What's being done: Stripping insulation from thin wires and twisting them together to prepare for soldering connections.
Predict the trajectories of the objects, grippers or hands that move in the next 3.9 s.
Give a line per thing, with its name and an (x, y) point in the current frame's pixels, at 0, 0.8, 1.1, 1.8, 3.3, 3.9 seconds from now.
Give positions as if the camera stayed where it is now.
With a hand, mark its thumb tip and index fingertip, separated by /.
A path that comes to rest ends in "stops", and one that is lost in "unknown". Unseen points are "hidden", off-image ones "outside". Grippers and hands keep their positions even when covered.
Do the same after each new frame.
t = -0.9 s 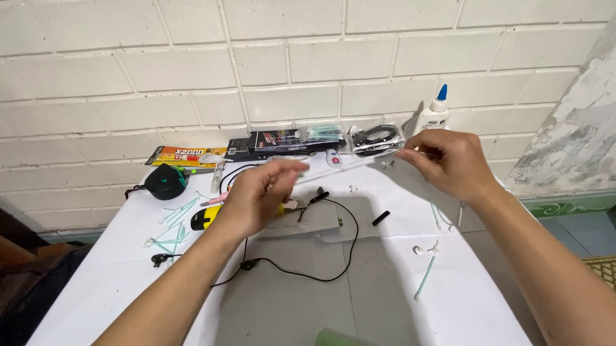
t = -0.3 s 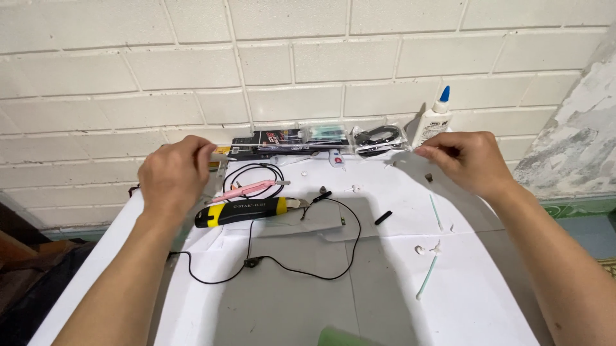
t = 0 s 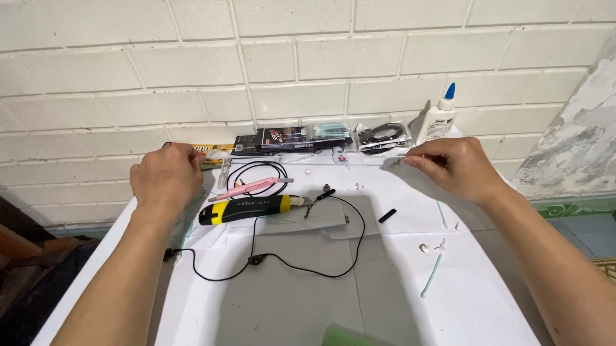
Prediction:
thin white wire: (308, 159) (342, 184) (332, 153) (294, 169) (340, 198) (337, 192)
yellow and black utility knife: (248, 209) (248, 209) (248, 209) (248, 209) (261, 206) (197, 166)
left hand: (197, 162)/(195, 165) (315, 189)/(313, 189) (257, 155)/(253, 156) (138, 161)/(126, 166) (270, 212)/(269, 198) (200, 181)/(198, 164)
right hand: (410, 159)/(406, 156) (362, 178)/(355, 176) (407, 154)/(403, 150) (433, 167)/(438, 165) (343, 208)/(338, 207) (348, 201)/(347, 201)

